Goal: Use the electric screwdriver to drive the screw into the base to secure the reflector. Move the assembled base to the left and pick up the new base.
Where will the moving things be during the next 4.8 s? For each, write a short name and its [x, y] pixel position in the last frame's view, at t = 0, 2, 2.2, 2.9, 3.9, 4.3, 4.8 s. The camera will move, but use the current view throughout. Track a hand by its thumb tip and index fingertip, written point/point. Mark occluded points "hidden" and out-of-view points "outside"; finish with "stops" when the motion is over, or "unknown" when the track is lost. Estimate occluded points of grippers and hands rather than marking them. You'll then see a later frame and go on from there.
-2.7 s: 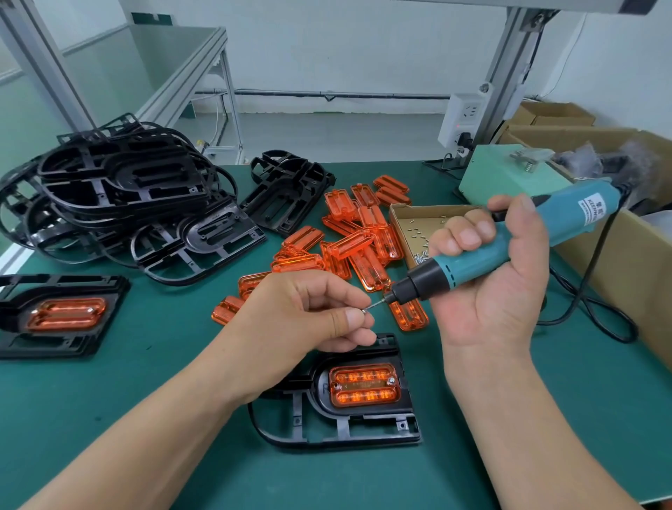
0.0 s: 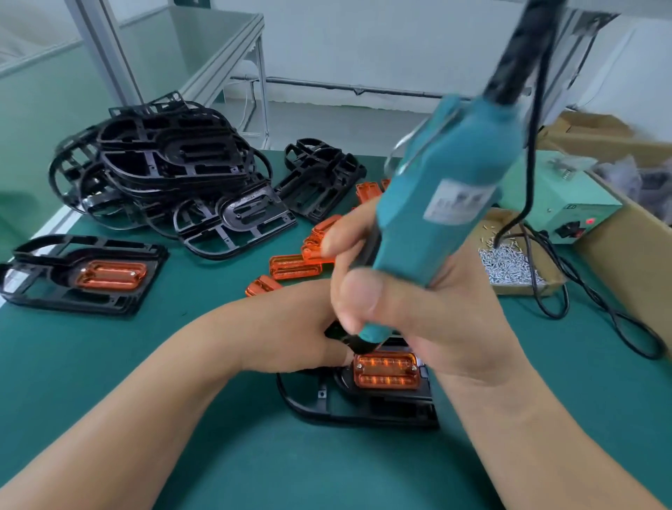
teal electric screwdriver: [436, 205] [525, 267] [545, 240] [547, 313] [580, 354] stops
black plastic base with reflector: [357, 384] [112, 274] [83, 266] stops
black plastic base: [235, 221] [235, 221] [235, 221] [276, 225] [365, 366] [335, 368] [328, 362]
orange reflector: [426, 299] [426, 299] [426, 299] [426, 299] [426, 299] [408, 311] [376, 345]
left hand: [351, 349]/[371, 325] [78, 180]/[82, 180] [197, 198]/[196, 196] [272, 258]/[271, 244] [366, 436]/[384, 324] [322, 437]/[356, 301] [323, 430]/[349, 292]
right hand: [333, 268]/[328, 258] [509, 231]/[505, 244] [526, 231]/[519, 258] [536, 342]/[548, 319] [446, 329]/[447, 306] [418, 299]/[413, 300] [387, 367]/[369, 339]

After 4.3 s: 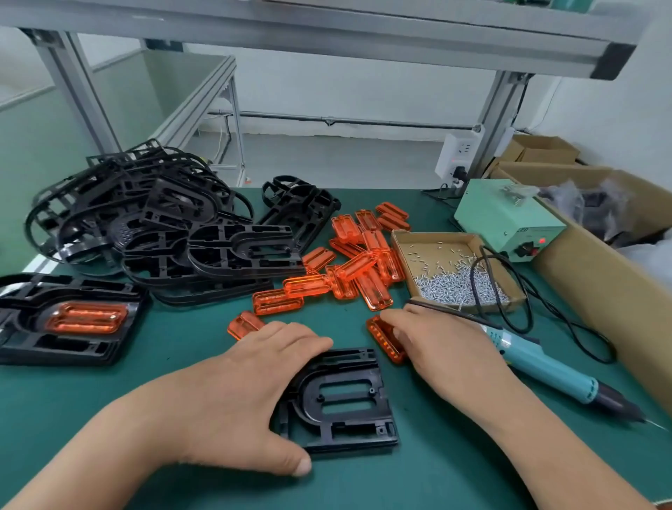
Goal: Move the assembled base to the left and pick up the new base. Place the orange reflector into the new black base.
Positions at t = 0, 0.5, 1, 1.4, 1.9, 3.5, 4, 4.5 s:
teal electric screwdriver: [551, 370] [551, 370] [551, 370] [551, 370] [516, 354] hidden hidden hidden
orange reflector: [386, 339] [357, 375] [337, 388] [337, 390] [343, 389] hidden hidden hidden
left hand: [312, 473]/[337, 334] [313, 466]/[330, 325] [312, 458]/[327, 327] [311, 461]/[326, 327] [318, 349]/[328, 328] unknown
right hand: [395, 326]/[391, 327] [370, 395]/[352, 369] [344, 398]/[330, 379] [336, 395]/[331, 380] [497, 352]/[496, 340] unknown

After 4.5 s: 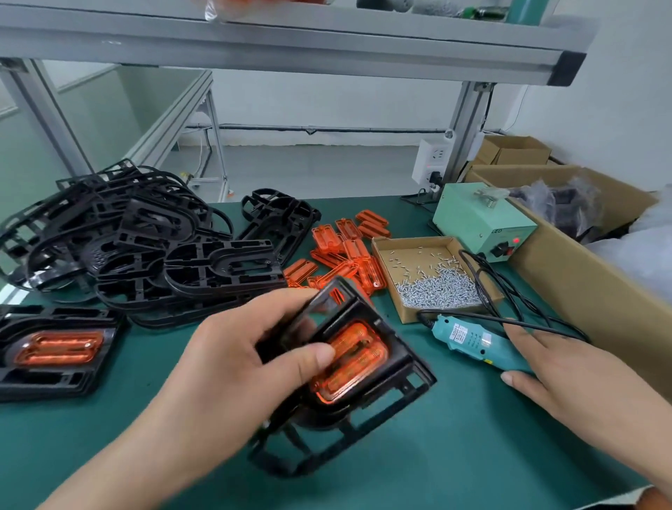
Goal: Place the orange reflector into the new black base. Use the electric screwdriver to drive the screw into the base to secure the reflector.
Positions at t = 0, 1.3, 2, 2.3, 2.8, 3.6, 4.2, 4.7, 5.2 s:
teal electric screwdriver: hidden [559, 301] [554, 303] [558, 301] [492, 231] [453, 253] [451, 258] [456, 266] [440, 270]
small silver screw: hidden hidden hidden hidden hidden [345, 328] [346, 327] [357, 337] [374, 390]

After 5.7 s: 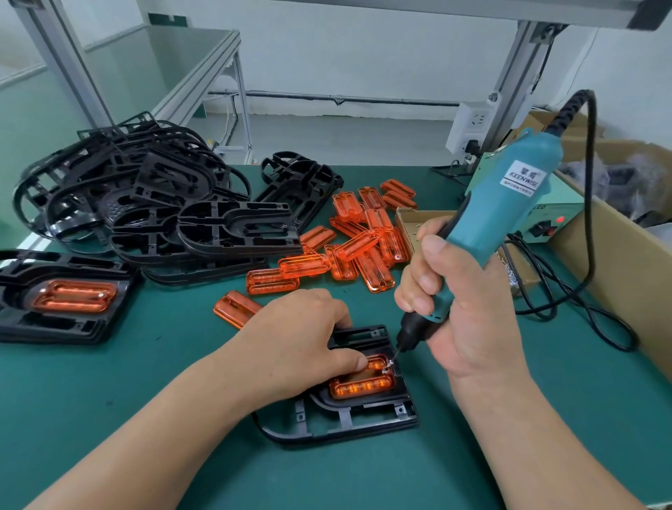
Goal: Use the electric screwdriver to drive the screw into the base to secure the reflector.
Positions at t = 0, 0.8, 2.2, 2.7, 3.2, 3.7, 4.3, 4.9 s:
teal electric screwdriver: [483, 226] [399, 235] [492, 236] [492, 238] [496, 236] [513, 228] [517, 222] [503, 230]
small silver screw: hidden hidden [301, 254] hidden hidden hidden [362, 291] [361, 288]
left hand: [371, 354]/[352, 323] [366, 355]/[351, 332] [297, 252]/[306, 241] [306, 266]/[323, 256] [326, 278]/[348, 279] [337, 290]/[344, 291] [354, 302]/[367, 291] [352, 299]/[360, 286]
right hand: [423, 244]/[424, 241] [339, 290]/[354, 284] [452, 222]/[455, 216] [449, 222]/[453, 215] [462, 215]/[462, 209] [483, 201]/[479, 200] [499, 189]/[482, 194] [495, 199]/[466, 202]

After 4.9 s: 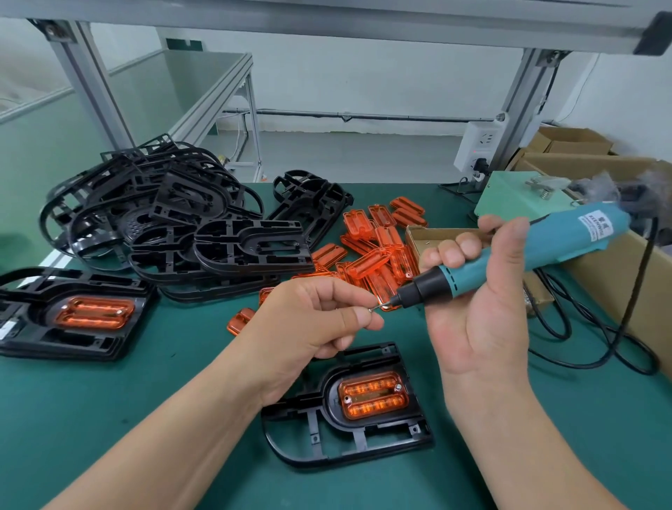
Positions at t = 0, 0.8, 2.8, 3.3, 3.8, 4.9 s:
teal electric screwdriver: [517, 252] [456, 259] hidden hidden [496, 234] [464, 270]
black plastic base: [348, 406] [347, 407] hidden hidden [361, 411] [81, 305]
orange reflector: [373, 395] [373, 395] [373, 395] [373, 395] [377, 406] [82, 298]
small silver screw: [398, 388] [398, 388] hidden hidden [410, 401] hidden
small silver screw: [374, 308] [351, 389] hidden hidden [355, 402] hidden
left hand: [365, 318]/[373, 306] [356, 346]/[344, 353] unknown
right hand: [508, 222]/[479, 224] [401, 258]/[399, 252] unknown

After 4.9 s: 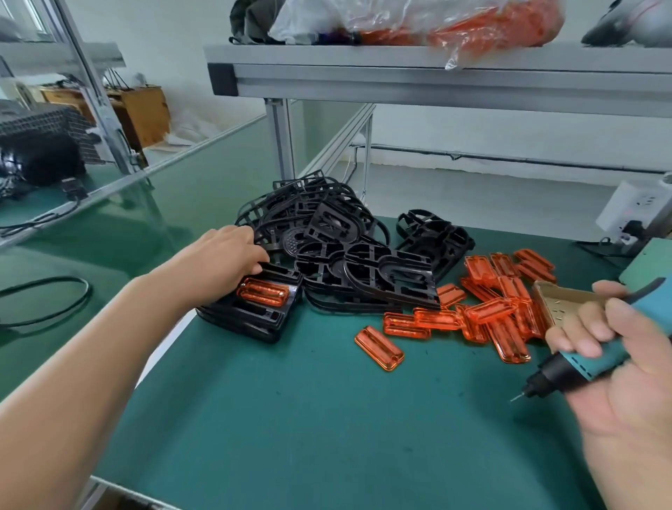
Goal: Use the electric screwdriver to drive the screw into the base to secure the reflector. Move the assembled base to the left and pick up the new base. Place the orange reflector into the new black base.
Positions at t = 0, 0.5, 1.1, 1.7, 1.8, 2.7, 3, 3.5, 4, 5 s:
teal electric screwdriver: [620, 342] [629, 334] [658, 324] outside outside outside outside outside outside outside
black plastic base: [247, 294] [247, 296] [234, 288] stops
black plastic base: [391, 276] [391, 276] [396, 277] [451, 344] [473, 387] [487, 450] [487, 450] [487, 450] [487, 450] [499, 450]
orange reflector: [437, 320] [437, 320] [437, 320] [437, 320] [437, 320] [437, 320] [443, 323] [524, 467] [516, 447] [516, 453]
left hand: [261, 264]/[270, 256] [255, 262]/[272, 239] [402, 296]/[390, 272] [445, 383]/[437, 358] [459, 435]/[452, 405] [450, 312]/[425, 299] [442, 304]/[437, 313] [541, 440]/[523, 435] [529, 429]/[513, 422] [511, 403]/[503, 388]
right hand: [597, 306]/[603, 292] [602, 305]/[606, 292] [609, 302]/[609, 288] [633, 301]/[629, 287] [638, 301]/[636, 287] [638, 303]/[635, 291] [643, 303]/[641, 292] [664, 307]/[657, 294] [660, 310]/[653, 298] [647, 312]/[630, 304]

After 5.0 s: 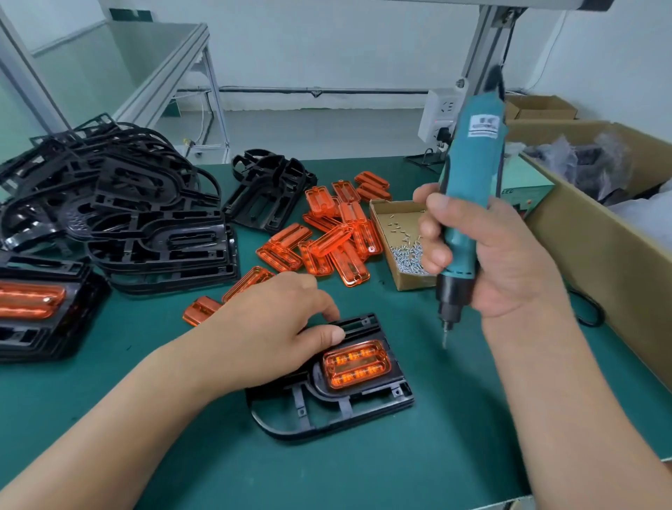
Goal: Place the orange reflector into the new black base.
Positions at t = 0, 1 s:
teal electric screwdriver: [469, 200] [433, 315]
black plastic base: [331, 379] [314, 392]
left hand: [342, 328]/[340, 315] [319, 348]/[328, 337]
right hand: [429, 205]/[420, 201] [428, 340]/[433, 290]

